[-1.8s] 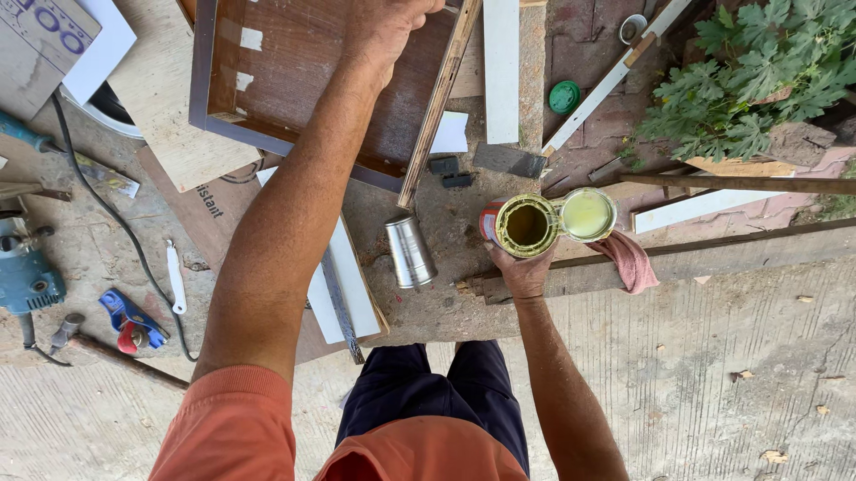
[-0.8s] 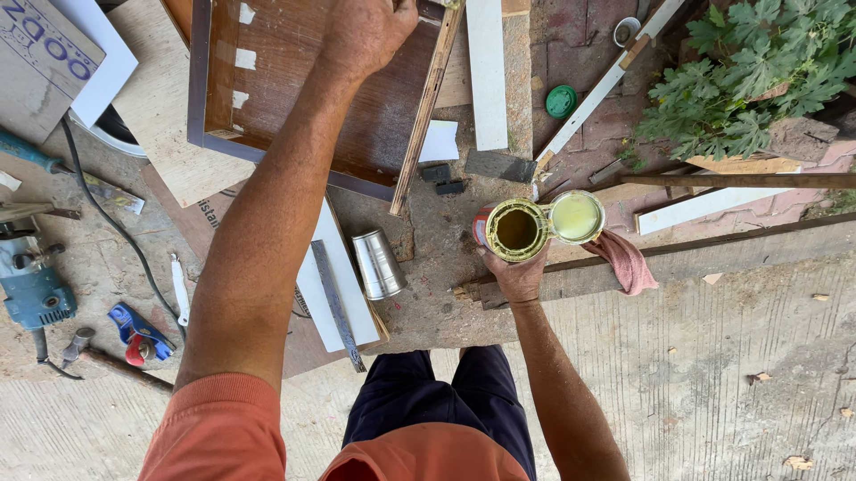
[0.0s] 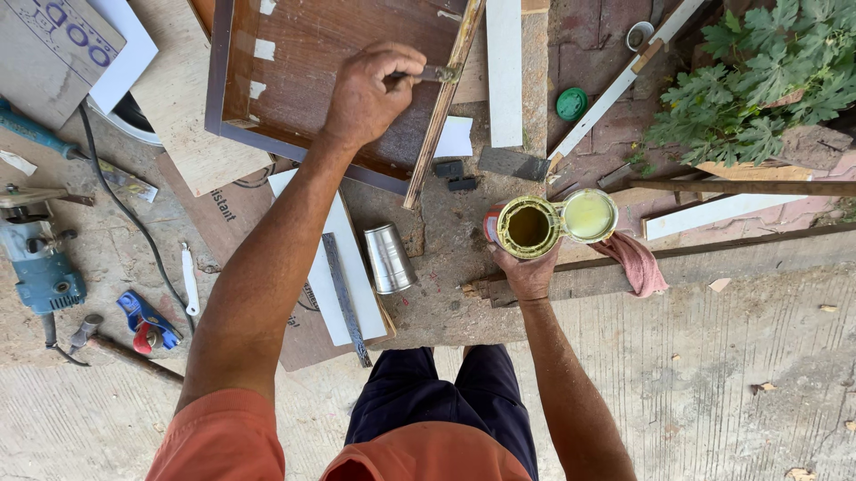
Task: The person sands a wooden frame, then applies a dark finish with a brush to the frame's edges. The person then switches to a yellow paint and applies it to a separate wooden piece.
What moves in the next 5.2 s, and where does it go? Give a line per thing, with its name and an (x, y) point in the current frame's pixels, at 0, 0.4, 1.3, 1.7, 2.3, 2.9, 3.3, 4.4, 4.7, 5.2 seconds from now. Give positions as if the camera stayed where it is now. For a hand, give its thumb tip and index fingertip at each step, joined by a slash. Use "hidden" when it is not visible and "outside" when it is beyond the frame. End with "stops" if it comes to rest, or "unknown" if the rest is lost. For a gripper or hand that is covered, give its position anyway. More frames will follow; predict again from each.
small metal glue spreader: (435, 73) (405, 141) outside outside (458, 9) (421, 127) (429, 20) (424, 122) (421, 98) (424, 107)
left hand: (414, 74)/(419, 69) (391, 139)/(395, 135) outside outside outside (410, 128)/(413, 128) (412, 22)/(413, 11) (419, 128)/(419, 127) (405, 106)/(405, 105) (413, 113)/(410, 113)

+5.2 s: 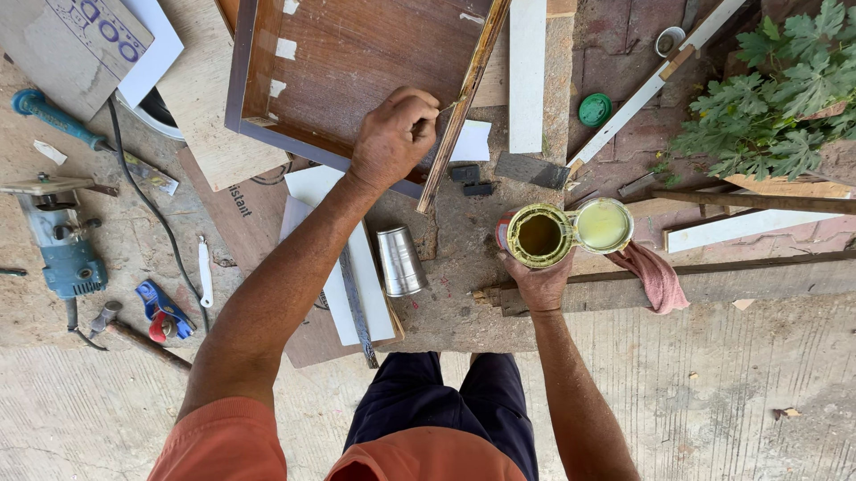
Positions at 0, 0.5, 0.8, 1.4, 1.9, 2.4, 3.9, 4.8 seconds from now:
small metal glue spreader: (443, 110) (452, 77) (457, 58) (468, 17) (459, 78) (444, 129) (422, 176) (413, 213)
left hand: (432, 116)/(429, 116) (416, 147)/(413, 154) outside outside/(470, 3) (449, 75)/(448, 71) (434, 132)/(430, 127) (415, 182)/(412, 177) (402, 217)/(397, 219)

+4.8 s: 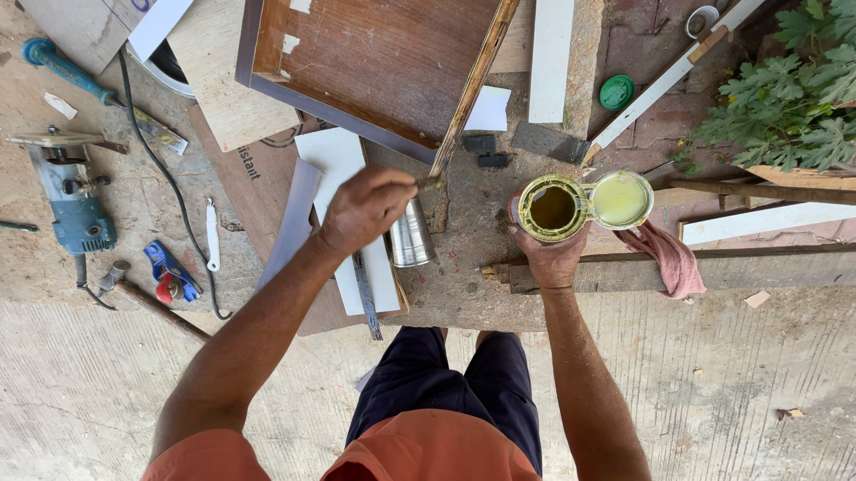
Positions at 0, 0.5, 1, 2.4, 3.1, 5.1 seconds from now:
small metal glue spreader: (424, 184) (429, 161) (425, 179) (416, 183) (420, 182) hidden
left hand: (413, 189)/(408, 190) (422, 173)/(416, 173) (420, 193)/(414, 190) (419, 186)/(415, 186) (412, 199)/(406, 197) unknown

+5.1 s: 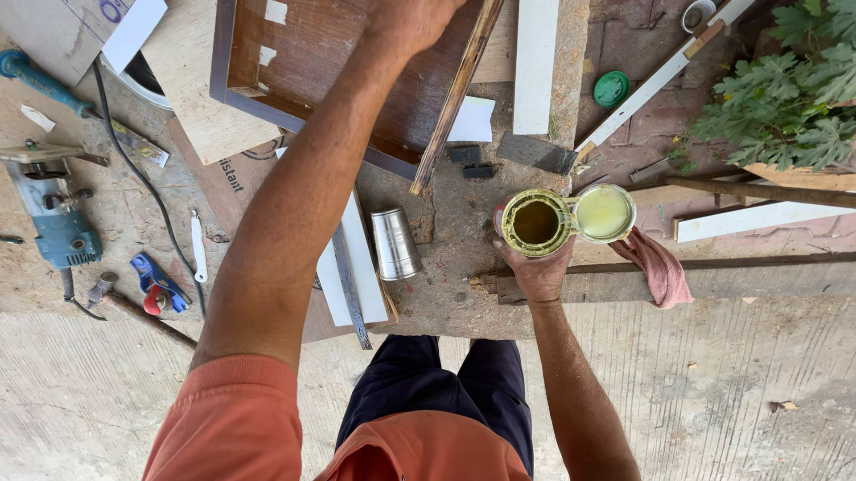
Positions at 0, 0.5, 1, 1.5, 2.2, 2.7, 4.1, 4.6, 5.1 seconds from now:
red glue tin with attached lid: (534, 222) (535, 218) (532, 221) (459, 253) (321, 356) (329, 396) (109, 231) (102, 230) (102, 230)
small metal glue spreader: hidden (436, 106) (354, 251) (342, 294) (284, 322) (257, 322) (84, 296) (103, 273) (105, 253)
right hand: (495, 242)/(550, 211) (499, 235)/(558, 200) (506, 231)/(565, 193) (452, 271)/(494, 227) (388, 351)/(370, 269) (374, 352)/(355, 295) (173, 225)/(169, 162) (146, 164)/(124, 131) (144, 174)/(123, 117)

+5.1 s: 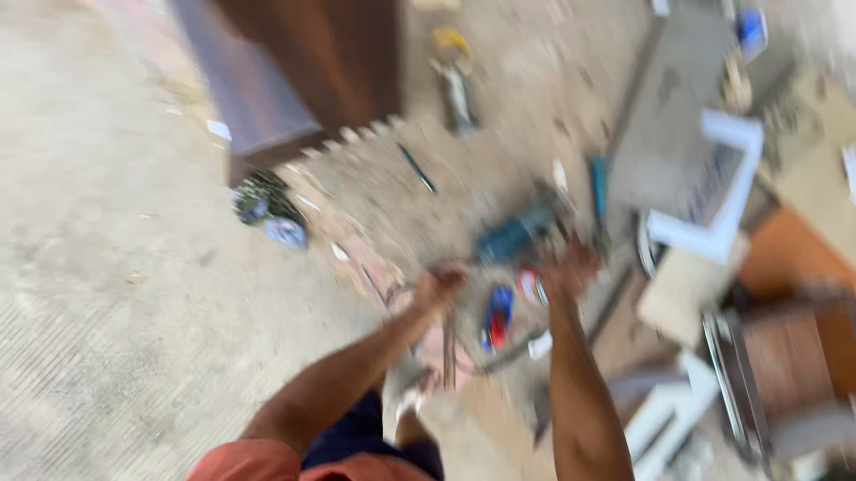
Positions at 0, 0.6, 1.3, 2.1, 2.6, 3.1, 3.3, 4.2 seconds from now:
small metal glue spreader: (513, 282) (562, 289) stops
left hand: (445, 255)/(466, 252) (553, 278)/(548, 269) (328, 379)/(328, 370) (256, 315)/(256, 304) (168, 98)/(175, 99) outside outside outside
right hand: (533, 243)/(575, 219) (562, 424)/(570, 414) (493, 398)/(503, 382) (405, 320)/(411, 294) (399, 289)/(408, 265) (375, 214)/(395, 196) (368, 231)/(387, 214) (445, 152)/(464, 138)

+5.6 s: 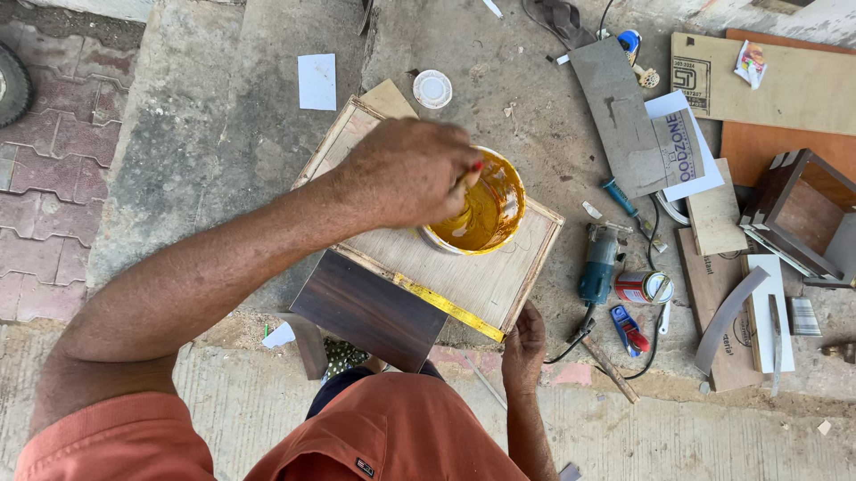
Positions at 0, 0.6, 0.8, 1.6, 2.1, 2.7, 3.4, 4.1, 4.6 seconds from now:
thin yellow and red paintbrush: (469, 179) (451, 165) (425, 150) (475, 170) (237, 287) (337, 389) (352, 387) (338, 396) (327, 374)
left hand: (469, 185)/(459, 177) (452, 181)/(447, 176) (434, 173)/(432, 163) (463, 178)/(463, 156) (281, 263)/(267, 263) (354, 345)/(356, 348) (357, 353)/(367, 353) (349, 347)/(358, 348) (348, 335)/(344, 334)
right hand: (510, 321)/(522, 302) (506, 318)/(515, 299) (505, 317)/(514, 298) (488, 319)/(498, 298) (494, 315)/(495, 311) (473, 325)/(471, 320) (466, 318)/(468, 310) (470, 316)/(470, 300) (467, 313)/(467, 294)

